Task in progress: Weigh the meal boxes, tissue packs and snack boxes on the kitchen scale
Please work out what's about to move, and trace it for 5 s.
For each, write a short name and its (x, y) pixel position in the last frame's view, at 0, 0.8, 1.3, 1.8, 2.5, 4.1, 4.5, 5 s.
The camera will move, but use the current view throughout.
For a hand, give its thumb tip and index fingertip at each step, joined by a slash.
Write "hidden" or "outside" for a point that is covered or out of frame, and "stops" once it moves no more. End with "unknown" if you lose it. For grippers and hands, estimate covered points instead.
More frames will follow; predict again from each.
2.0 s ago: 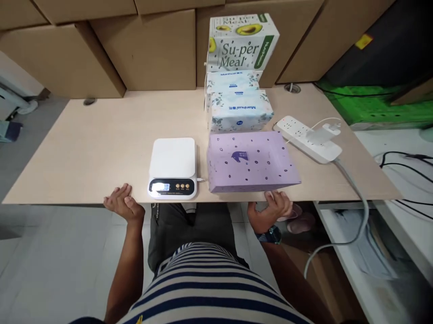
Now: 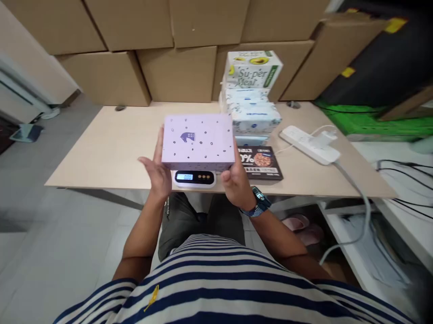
purple dotted box: (198, 142) (193, 150) (193, 150) (193, 150) (157, 122) (155, 103) stops
dark brown 20% snack box: (258, 163) (258, 163) (258, 163) (258, 163) (258, 163) (246, 160) (246, 164) (196, 149)
left hand: (135, 161)/(166, 127) (122, 196)/(112, 180) (129, 192)/(110, 188) (162, 175)/(149, 157) (152, 130)/(148, 126) (241, 174)/(227, 155) (230, 182)/(213, 158) (168, 152)/(177, 143)
right hand: (224, 177)/(228, 138) (264, 192)/(283, 169) (277, 189)/(284, 179) (226, 161)/(229, 145) (157, 131)/(163, 118) (269, 163)/(273, 154) (268, 175)/(277, 151) (197, 169)/(223, 136)

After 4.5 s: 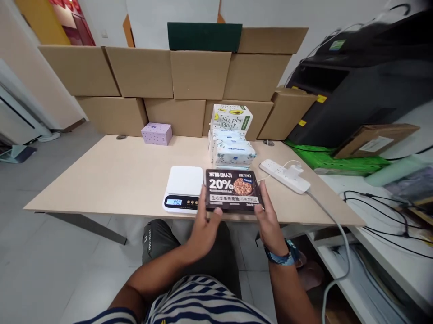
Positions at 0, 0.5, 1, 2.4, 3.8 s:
dark brown 20% snack box: (233, 190) (189, 175) (190, 174) (190, 174) (149, 127)
left hand: (218, 205)/(204, 184) (164, 177)/(172, 170) (153, 177)/(155, 174) (167, 189)/(163, 180) (147, 132)/(140, 126)
right hand: (252, 201)/(259, 180) (189, 194)/(213, 165) (209, 210)/(224, 179) (209, 202)/(219, 178) (158, 143)/(152, 127)

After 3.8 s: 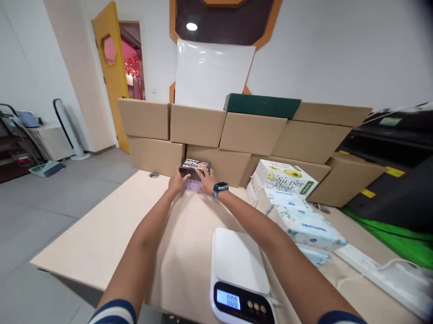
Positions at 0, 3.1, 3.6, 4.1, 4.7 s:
dark brown 20% snack box: (195, 169) hidden hidden hidden (209, 173)

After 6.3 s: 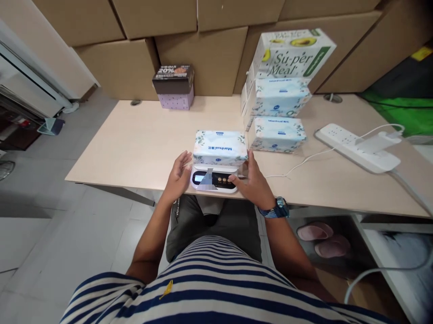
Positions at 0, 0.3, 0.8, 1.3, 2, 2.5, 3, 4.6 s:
light blue Manhua tissue pack: (220, 148) (220, 148) (220, 148) (220, 148) (199, 140) (165, 115) (167, 114) (167, 106)
left hand: (191, 166)/(188, 152) (187, 164)/(186, 152) (186, 163)/(185, 152) (186, 164)/(185, 152) (190, 153)/(177, 132) (160, 134)/(148, 123) (163, 135)/(156, 126) (251, 101)/(277, 117)
right hand: (229, 176)/(248, 148) (229, 174)/(244, 149) (233, 173)/(249, 147) (237, 173)/(254, 146) (200, 150)/(212, 126) (176, 124)/(170, 113) (177, 122)/(172, 113) (310, 122)/(295, 118)

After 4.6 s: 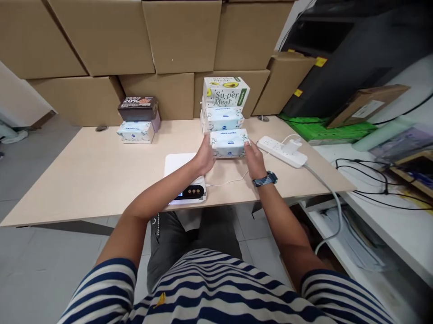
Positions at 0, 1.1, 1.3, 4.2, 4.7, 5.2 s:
light blue Manhua tissue pack: (229, 144) (129, 119) stops
light blue Manhua tissue pack: (225, 119) (225, 119) (225, 119) (225, 119) (208, 56) (174, 160)
left hand: (203, 128)/(226, 137) (137, 184)/(151, 166) (134, 183)/(146, 166) (48, 130)/(50, 119) (144, 48)/(196, 43) (140, 148)/(166, 147)
right hand: (246, 140)/(240, 137) (214, 176)/(219, 161) (218, 176)/(223, 161) (258, 114)/(258, 111) (277, 83)/(233, 44) (209, 163)/(203, 158)

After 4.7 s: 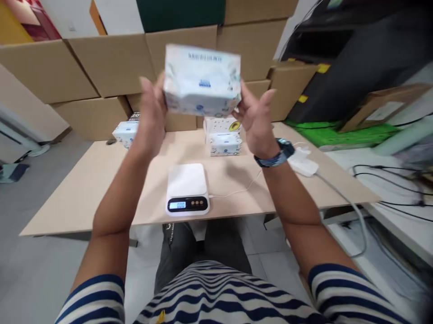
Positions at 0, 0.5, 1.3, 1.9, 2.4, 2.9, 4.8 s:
light blue Manhua tissue pack: (202, 82) (178, 173) (191, 174) (190, 173) (190, 173) (189, 172) (186, 174)
left hand: (145, 81)/(192, 72) (145, 163)/(170, 161) (158, 165)/(177, 158) (160, 163)/(181, 160) (157, 162)/(179, 160) (150, 163)/(167, 155) unknown
right hand: (269, 104)/(227, 69) (212, 176)/(207, 170) (202, 190)/(200, 157) (205, 181)/(205, 155) (206, 182)/(209, 154) (222, 166)/(220, 157) (204, 183)/(211, 163)

